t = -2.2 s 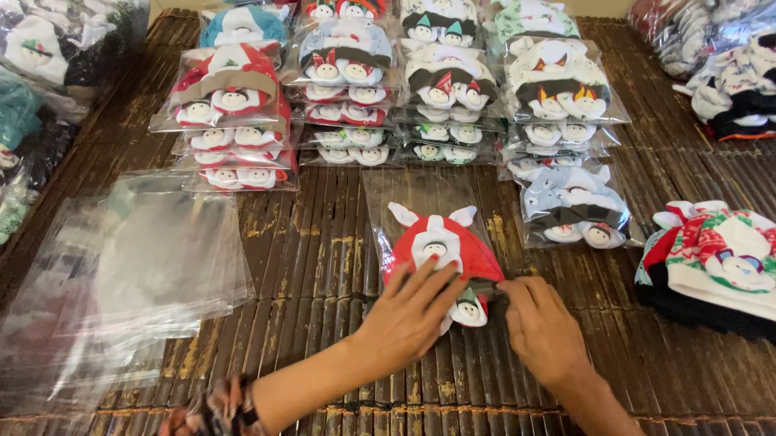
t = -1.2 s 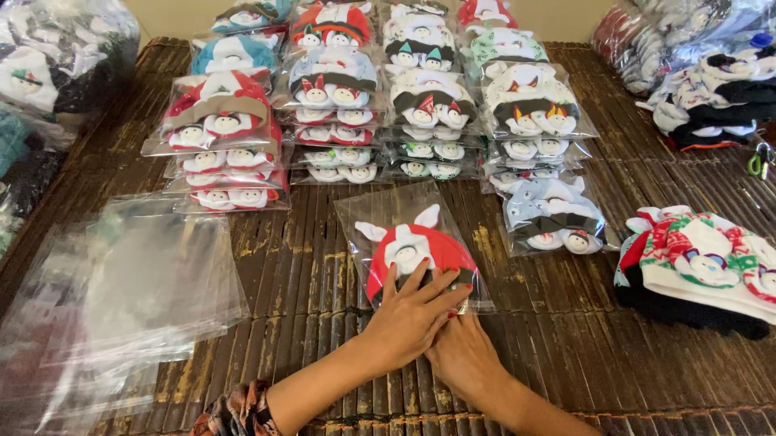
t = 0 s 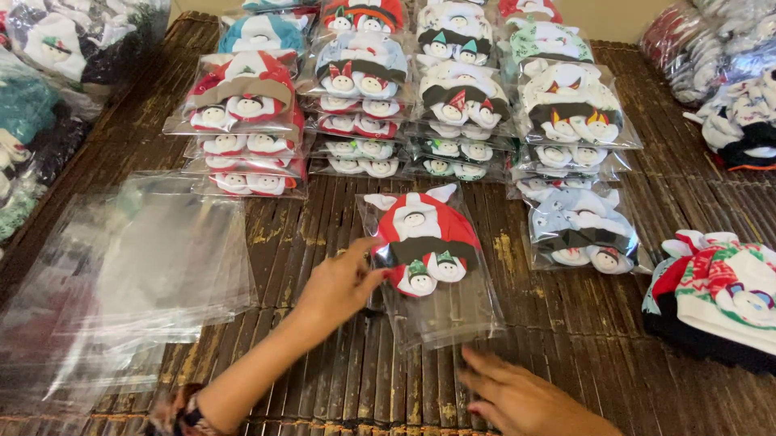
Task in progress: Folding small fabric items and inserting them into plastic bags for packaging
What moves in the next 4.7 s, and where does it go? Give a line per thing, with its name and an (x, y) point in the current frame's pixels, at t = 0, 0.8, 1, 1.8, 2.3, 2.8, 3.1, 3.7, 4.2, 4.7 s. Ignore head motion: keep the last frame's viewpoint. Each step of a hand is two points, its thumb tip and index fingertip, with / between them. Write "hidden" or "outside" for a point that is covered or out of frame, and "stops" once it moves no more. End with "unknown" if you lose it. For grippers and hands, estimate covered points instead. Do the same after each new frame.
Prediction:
red baby hat and booties set: (423, 239) (421, 242) (423, 246) (434, 235) (436, 238) (433, 237) (434, 245) (433, 249) (464, 234) (579, 216)
clear plastic bag: (430, 266) (431, 272) (428, 277) (435, 247) (436, 250) (433, 243) (434, 248) (434, 250) (463, 238) (578, 219)
left hand: (380, 274)/(378, 239) (379, 290)/(360, 244) (370, 291)/(358, 260) (371, 269)/(371, 268) (374, 275)/(373, 275) (370, 276)/(370, 272) (369, 279)/(370, 288) (375, 248)/(366, 253) (409, 248)/(403, 237) (536, 225)/(530, 216)
right hand: (478, 409)/(465, 378) (488, 265)/(486, 272) (493, 277)/(490, 283) (511, 250)/(505, 250) (509, 261)/(501, 264) (498, 269)/(495, 275) (498, 299)/(494, 294) (497, 276)/(499, 262) (519, 266)/(514, 244) (634, 246)/(638, 224)

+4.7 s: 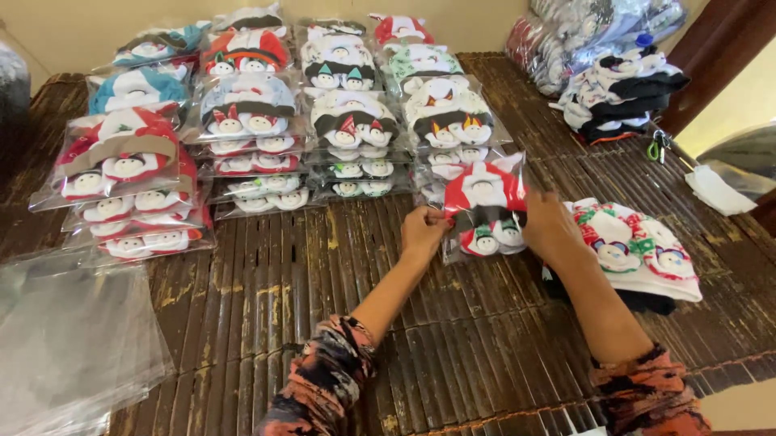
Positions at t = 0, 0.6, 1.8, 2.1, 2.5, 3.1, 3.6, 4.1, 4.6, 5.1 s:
red, green and white patterned hat: (630, 251) (630, 251) (624, 202) (393, 259) (380, 297) (380, 298) (378, 291) (388, 286) (360, 269) (370, 263)
patterned baby bootie: (610, 243) hidden hidden hidden (353, 309) (353, 312) (354, 311) (377, 289) (400, 268) (369, 308)
patterned baby bootie: (666, 254) (666, 254) hidden hidden (395, 293) (425, 285) (457, 300) stops
left hand: (452, 223)/(445, 217) (457, 226)/(451, 223) (364, 262)/(372, 263) (321, 258)/(349, 276) (339, 293)/(336, 277) (339, 299)/(334, 268) (344, 296)/(337, 288) (360, 339)/(355, 308) (353, 303)/(348, 296) (351, 284)/(349, 282)
right hand: (534, 225)/(533, 206) (575, 231)/(565, 204) (677, 192)/(650, 179) (428, 268)/(427, 252) (415, 281)/(409, 278) (439, 291)/(444, 252) (415, 329)/(417, 301) (425, 268)/(423, 260) (400, 288)/(393, 266) (376, 310)/(361, 287)

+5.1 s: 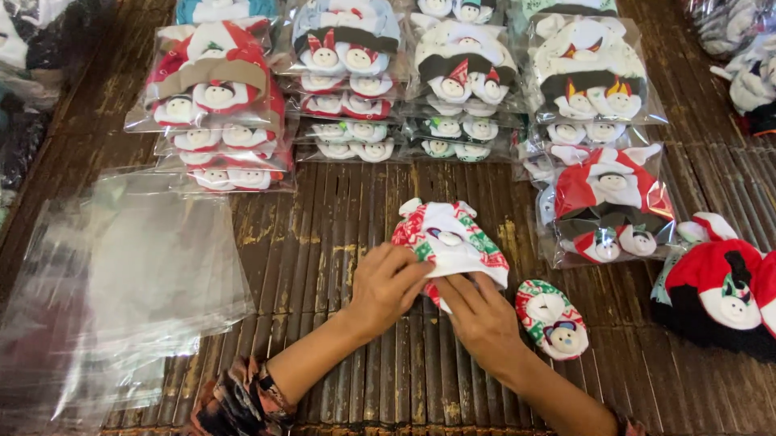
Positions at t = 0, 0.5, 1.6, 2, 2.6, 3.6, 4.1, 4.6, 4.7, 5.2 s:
patterned baby bootie: (439, 294) (433, 300) (421, 304) (422, 308) (432, 307) (429, 315) stops
patterned baby bootie: (552, 320) (552, 320) (552, 320) (552, 320) (552, 320) (495, 296) (480, 285) (471, 302) (472, 302) (480, 304)
left hand: (428, 270)/(427, 268) (412, 288)/(424, 272) (411, 292)/(418, 281) (413, 291)/(423, 283) (409, 297)/(426, 280) (448, 272)/(455, 268) (461, 270)/(465, 264) (433, 291)/(467, 263) (431, 289)/(465, 263) (440, 289)/(457, 277)
right hand: (448, 299)/(438, 274) (440, 319)/(439, 285) (431, 325)/(437, 299) (434, 327)/(431, 308) (444, 332)/(438, 309) (509, 329)/(501, 304) (462, 323)/(446, 297) (475, 324)/(476, 289) (476, 325)/(476, 296) (502, 302)/(496, 282)

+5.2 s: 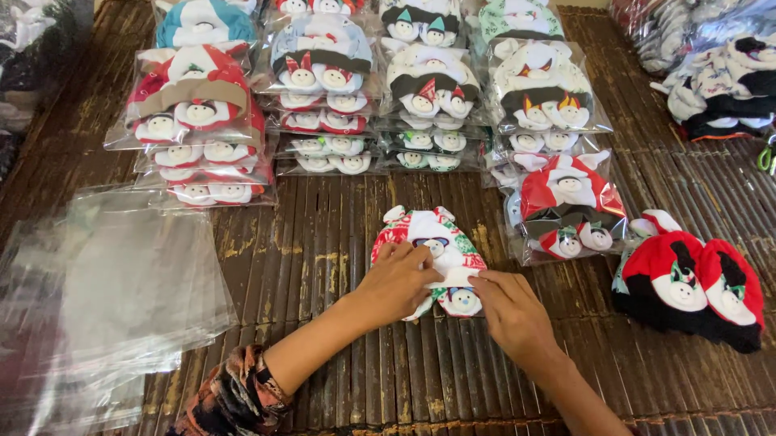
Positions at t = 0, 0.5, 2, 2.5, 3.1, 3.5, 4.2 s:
red, green and white patterned hat: (429, 251) (433, 252) (427, 258) (428, 259) (425, 261) (427, 262) (420, 267)
patterned baby bootie: (418, 308) (418, 308) (418, 308) (410, 313) (406, 320) stops
clear plastic bag: (148, 269) (148, 269) (148, 269) (148, 269) (148, 269) (148, 269) (278, 275)
left hand: (423, 291)/(438, 279) (397, 297)/(412, 280) (394, 318)/(404, 299) (383, 327)/(397, 313) (375, 350)/(384, 335) (209, 300)/(202, 273) (298, 279)/(297, 282)
right hand: (481, 300)/(475, 280) (434, 326)/(433, 305) (494, 303)/(481, 291) (453, 328)/(452, 306) (450, 330)/(450, 317) (495, 301)/(489, 288) (427, 318)/(413, 290)

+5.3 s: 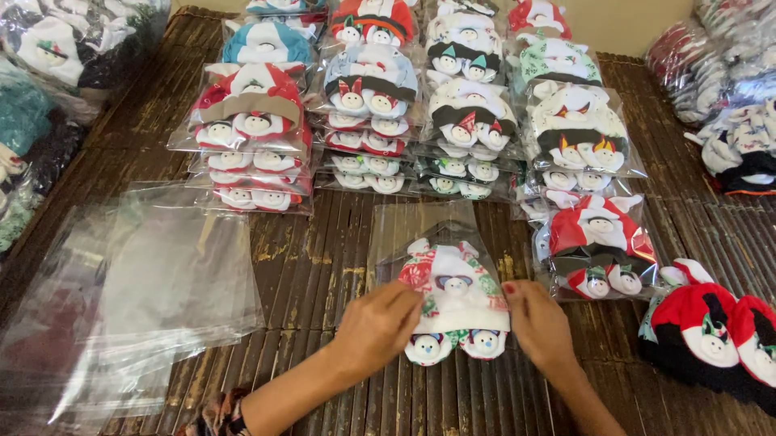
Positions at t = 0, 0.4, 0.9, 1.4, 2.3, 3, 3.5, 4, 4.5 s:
red, green and white patterned hat: (452, 288) (447, 294) (563, 375) (485, 376) (488, 359) (492, 346) (464, 341) (466, 307) (457, 297)
patterned baby bootie: (428, 346) (418, 351) outside outside (464, 431) (469, 411) (447, 409) (444, 380) (441, 352)
patterned baby bootie: (483, 343) (476, 351) outside outside (538, 400) (529, 403) (500, 390) (493, 358) (490, 343)
clear plastic bag: (436, 260) (437, 247) (432, 272) (446, 264) (457, 274) (448, 271) (448, 275) (450, 275) (440, 270)
left hand: (413, 300)/(417, 300) (400, 287)/(406, 281) (416, 325)/(432, 324) (455, 319)/(462, 317) (462, 354)/(486, 316) (457, 348)/(476, 311) (473, 342)/(490, 310) (453, 364)/(493, 325) (436, 373)/(449, 316)
right hand: (511, 292)/(503, 293) (474, 304)/(475, 288) (599, 393)/(604, 375) (529, 387)/(530, 365) (449, 371)/(459, 346) (535, 370)/(550, 356) (508, 367)/(511, 347) (516, 347)/(534, 331) (502, 362)/(507, 301)

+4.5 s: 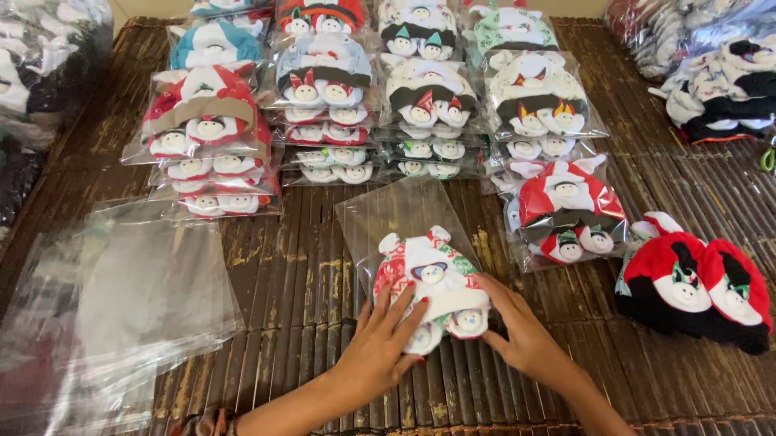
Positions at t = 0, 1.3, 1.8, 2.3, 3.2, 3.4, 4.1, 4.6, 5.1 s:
red, green and white patterned hat: (427, 279) (413, 276) (406, 249) (400, 243) stops
patterned baby bootie: (421, 335) (380, 322) (393, 299) (388, 292) (387, 289) (384, 296) (384, 282) (383, 288) (380, 289)
patterned baby bootie: (467, 321) (455, 318) (446, 276) (436, 273) (437, 279) (433, 288) (436, 274) (431, 283) (429, 281)
clear plastic bag: (410, 254) (409, 272) (406, 266) (405, 271) (412, 281) (411, 288) (407, 265) (405, 253) (400, 254)
left hand: (417, 356)/(425, 299) (435, 342)/(449, 309) (444, 348)/(460, 320) (453, 362)/(454, 326) (352, 307)/(339, 275) (348, 312)/(342, 286) (351, 302)/(353, 301) (337, 300)/(351, 298) (346, 285)/(339, 271)
right hand: (481, 338)/(480, 278) (491, 367)/(479, 343) unknown

